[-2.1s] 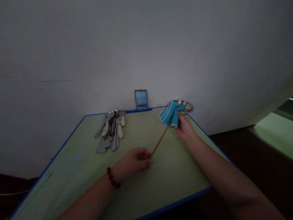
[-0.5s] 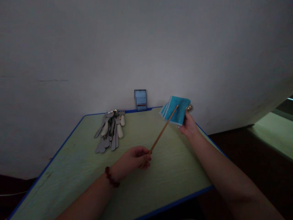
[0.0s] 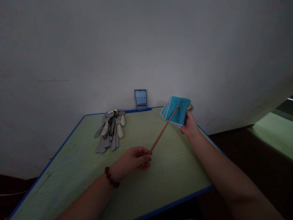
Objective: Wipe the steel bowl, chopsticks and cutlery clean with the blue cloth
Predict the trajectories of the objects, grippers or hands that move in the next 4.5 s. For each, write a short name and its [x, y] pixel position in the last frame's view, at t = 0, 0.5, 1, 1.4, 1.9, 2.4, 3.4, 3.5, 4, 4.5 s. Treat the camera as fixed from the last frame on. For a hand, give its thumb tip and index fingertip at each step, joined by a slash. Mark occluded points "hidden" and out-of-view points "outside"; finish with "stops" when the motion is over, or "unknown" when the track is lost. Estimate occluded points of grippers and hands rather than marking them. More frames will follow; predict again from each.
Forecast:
blue cloth with white stripes: [177, 111] [178, 111] [180, 110] [181, 109] [178, 112] [182, 109] [177, 112] [178, 112] [173, 114] [170, 115]
left hand: [153, 157]/[151, 157] [153, 156]/[151, 157] [150, 156]/[151, 156] [149, 156]/[150, 156] [149, 155]/[146, 155] [148, 157]/[151, 158] [148, 151]/[148, 152] [148, 151]/[148, 152] [149, 150]/[148, 151] [151, 153]/[150, 153]
right hand: [185, 106]/[178, 105] [180, 110]/[180, 107] [184, 111]/[182, 105] [185, 111]/[184, 106] [181, 113]/[178, 109] [185, 111]/[182, 107] [182, 112]/[179, 109] [181, 111]/[179, 109] [177, 112]/[176, 110] [177, 111]/[173, 111]

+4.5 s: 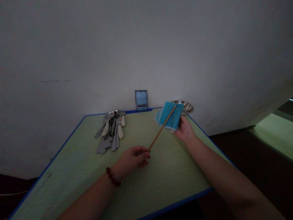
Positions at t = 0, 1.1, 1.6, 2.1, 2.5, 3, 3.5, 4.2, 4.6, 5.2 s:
blue cloth with white stripes: [170, 116] [169, 116] [176, 112] [172, 114] [169, 116] [174, 114] [178, 112] [174, 114] [168, 117] [171, 116]
left hand: [151, 154]/[150, 154] [153, 158]/[152, 160] stops
right hand: [177, 112]/[173, 112] [174, 113]/[172, 113] [181, 108]/[178, 107] [178, 111]/[175, 111] [175, 113]/[173, 112] [179, 111]/[177, 109] [183, 108]/[180, 107] [180, 110]/[176, 109] [174, 114]/[173, 113] [176, 113]/[174, 112]

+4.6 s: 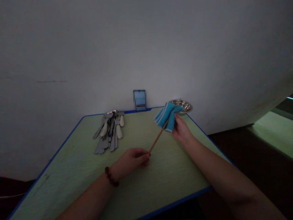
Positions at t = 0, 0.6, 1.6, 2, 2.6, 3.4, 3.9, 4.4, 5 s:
blue cloth with white stripes: [167, 116] [169, 115] [162, 121] [163, 120] [167, 117] [159, 124] [164, 120] [168, 116] [163, 122]
right hand: [173, 113]/[172, 112] [175, 112]/[173, 111] [167, 118]/[167, 116] [168, 118]/[168, 116] [173, 114]/[172, 114] [165, 121]/[164, 119] [169, 116]/[169, 115] [173, 113]/[173, 113] [168, 118]/[167, 117]

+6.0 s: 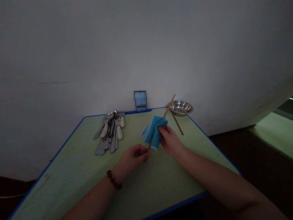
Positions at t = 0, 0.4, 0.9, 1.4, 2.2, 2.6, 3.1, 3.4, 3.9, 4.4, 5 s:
blue cloth with white stripes: [154, 131] [155, 130] [162, 124] [158, 127] [153, 134] [153, 134] [154, 140] [155, 141] [154, 146] [153, 146] [155, 155]
wooden chopstick: [159, 126] [160, 126] [164, 127] [162, 127] [160, 123] [160, 123] [152, 122] [151, 124] [142, 131] [135, 137] [134, 139]
left hand: [150, 154]/[147, 155] [150, 154]/[149, 155] [150, 154]/[150, 153] [151, 154]/[150, 153] [151, 152]/[151, 152] [150, 151]/[150, 150] [137, 140]/[137, 139] [136, 139]/[136, 138] [134, 138]/[134, 136] [130, 135]/[130, 134] [130, 136]/[131, 135]
right hand: [159, 127]/[159, 125] [160, 126]/[160, 124] [167, 120]/[167, 118] [164, 123]/[164, 121] [157, 129]/[157, 126] [157, 130]/[157, 127] [152, 137]/[153, 131] [152, 137]/[152, 131] [151, 146]/[149, 138] [151, 151]/[147, 143] [151, 155]/[146, 148]

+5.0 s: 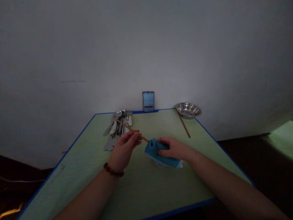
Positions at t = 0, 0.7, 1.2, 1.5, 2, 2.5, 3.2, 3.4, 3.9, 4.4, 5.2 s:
blue cloth with white stripes: [162, 155] [163, 157] [164, 154] [165, 155] [166, 158] [163, 158] [161, 142] [160, 142] [162, 149] [160, 151] [163, 152]
wooden chopstick: [142, 137] [140, 136] [132, 132] [132, 132] [139, 134] [146, 139] [133, 131] [132, 131] [130, 128] [127, 129] [134, 130]
left hand: [139, 134]/[140, 133] [134, 131]/[134, 131] [126, 127]/[126, 129] [126, 127]/[126, 128] [133, 130]/[133, 129] [145, 137]/[144, 138] [128, 130]/[129, 131] [126, 128]/[127, 129] [128, 129]/[128, 127] [141, 135]/[142, 134] [139, 132]/[140, 133]
right hand: [158, 154]/[153, 147] [158, 152]/[154, 150] [159, 150]/[154, 146] [160, 149]/[156, 146] [161, 149]/[156, 150] [159, 150]/[154, 151] [161, 146]/[157, 138] [161, 145]/[158, 139] [159, 139]/[155, 141] [157, 141]/[153, 144] [160, 145]/[155, 144]

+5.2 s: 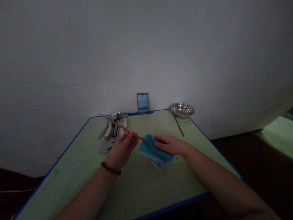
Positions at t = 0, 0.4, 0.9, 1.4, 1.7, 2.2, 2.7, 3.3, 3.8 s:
blue cloth with white stripes: [156, 152] [156, 150] [158, 148] [161, 139] [169, 136] [194, 138] [198, 134] [199, 133] [201, 133]
wooden chopstick: [128, 131] [127, 130] [124, 131] [131, 134] [138, 135] [155, 133] [168, 127] [172, 123] [174, 123]
left hand: [133, 133]/[134, 134] [133, 133]/[133, 134] [131, 133]/[131, 134] [136, 137]/[136, 135] [142, 139]/[142, 137] [158, 135]/[158, 134] [168, 128]/[168, 129] [176, 121]/[173, 120] [179, 120]/[176, 118]
right hand: [153, 145]/[149, 145] [153, 146]/[149, 143] [155, 143]/[151, 140] [159, 131]/[154, 131] [168, 129]/[163, 129] [195, 133]/[190, 129] [202, 131]/[199, 126] [204, 130]/[200, 126] [205, 129]/[201, 126]

